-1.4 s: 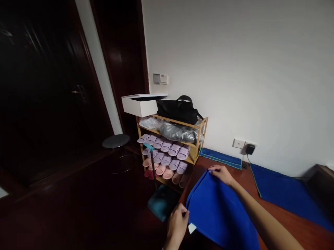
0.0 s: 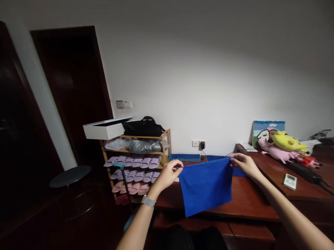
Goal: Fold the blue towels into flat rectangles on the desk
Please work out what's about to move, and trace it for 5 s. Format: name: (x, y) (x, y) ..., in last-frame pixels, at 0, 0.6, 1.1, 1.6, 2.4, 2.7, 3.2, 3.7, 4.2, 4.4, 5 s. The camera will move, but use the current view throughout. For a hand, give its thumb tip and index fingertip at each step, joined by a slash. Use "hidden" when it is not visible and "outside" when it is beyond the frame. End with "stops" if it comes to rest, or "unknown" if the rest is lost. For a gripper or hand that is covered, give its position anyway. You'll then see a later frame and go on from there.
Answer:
blue towel with white tag: (206, 185) (190, 177) (189, 173) (206, 167) (195, 187) (192, 187) (193, 188) (194, 189) (191, 192) (190, 192) (194, 192)
left hand: (182, 168)/(184, 169) (172, 158)/(174, 159) (172, 155)/(174, 156) (183, 153)/(185, 150) (177, 192)/(176, 196) (170, 198)/(171, 199) (170, 199)/(171, 200) (177, 192)/(178, 190) (203, 178)/(202, 174) (203, 179)/(203, 174) (187, 175)/(187, 171)
right hand: (230, 158)/(229, 158) (217, 164)/(221, 164) (217, 160)/(220, 160) (231, 156)/(232, 156) (192, 176)/(189, 175) (207, 198)/(208, 191) (209, 195)/(212, 190) (208, 183)/(209, 178) (207, 178)/(208, 175) stops

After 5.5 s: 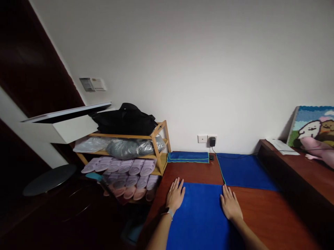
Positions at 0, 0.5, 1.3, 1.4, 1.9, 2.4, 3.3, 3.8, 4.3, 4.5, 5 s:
left hand: (183, 187)/(184, 180) (220, 199)/(218, 188) (185, 191)/(183, 182) (185, 191)/(183, 182) (221, 204)/(221, 193) (184, 206)/(180, 194) (226, 219)/(225, 206) (184, 218)/(181, 203) (177, 215)/(174, 202) (194, 227)/(190, 210) (193, 239)/(188, 220)

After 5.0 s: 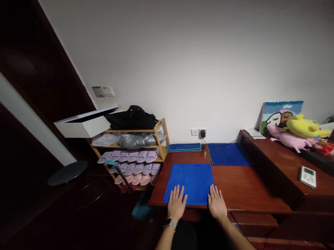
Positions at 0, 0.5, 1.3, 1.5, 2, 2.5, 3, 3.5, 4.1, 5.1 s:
left hand: (186, 196)/(183, 186) (177, 199)/(173, 189) (177, 198)/(173, 189) (177, 198)/(173, 189) (179, 197)/(176, 187) (200, 185)/(197, 177) (174, 186)/(169, 179) (174, 186)/(169, 179) (193, 177)/(192, 172) (177, 178)/(173, 172)
right hand: (208, 195)/(210, 186) (210, 196)/(211, 187) (210, 196)/(212, 187) (211, 190)/(212, 182) (208, 188)/(211, 180) (209, 187)/(210, 180) (208, 187)/(210, 180) (207, 181)/(209, 174) (207, 181)/(209, 174) (206, 175)/(207, 168)

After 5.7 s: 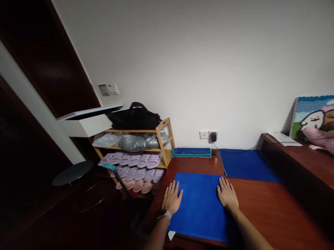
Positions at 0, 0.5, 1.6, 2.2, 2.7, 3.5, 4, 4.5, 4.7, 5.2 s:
left hand: (181, 190)/(178, 182) (190, 186)/(186, 177) unknown

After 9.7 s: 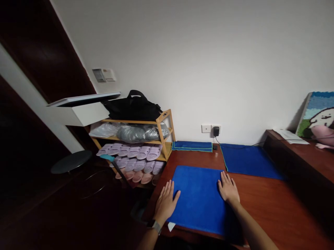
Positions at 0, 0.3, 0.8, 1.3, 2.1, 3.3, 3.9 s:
blue towel with white tag: (197, 197) (198, 196) (200, 195) (186, 195) (183, 208) outside (276, 154)
blue towel with green trim: (248, 160) (248, 160) (247, 160) (253, 179) (253, 185) stops
left hand: (179, 192)/(173, 181) (179, 192)/(173, 181) (178, 191)/(175, 179) (164, 195)/(163, 184) (139, 232)/(153, 219) outside (233, 139)/(228, 140)
right hand: (219, 181)/(222, 173) (220, 179)/(222, 172) (232, 177)/(231, 170) (228, 210)/(228, 198) (213, 247)/(205, 238) outside (331, 145)/(317, 140)

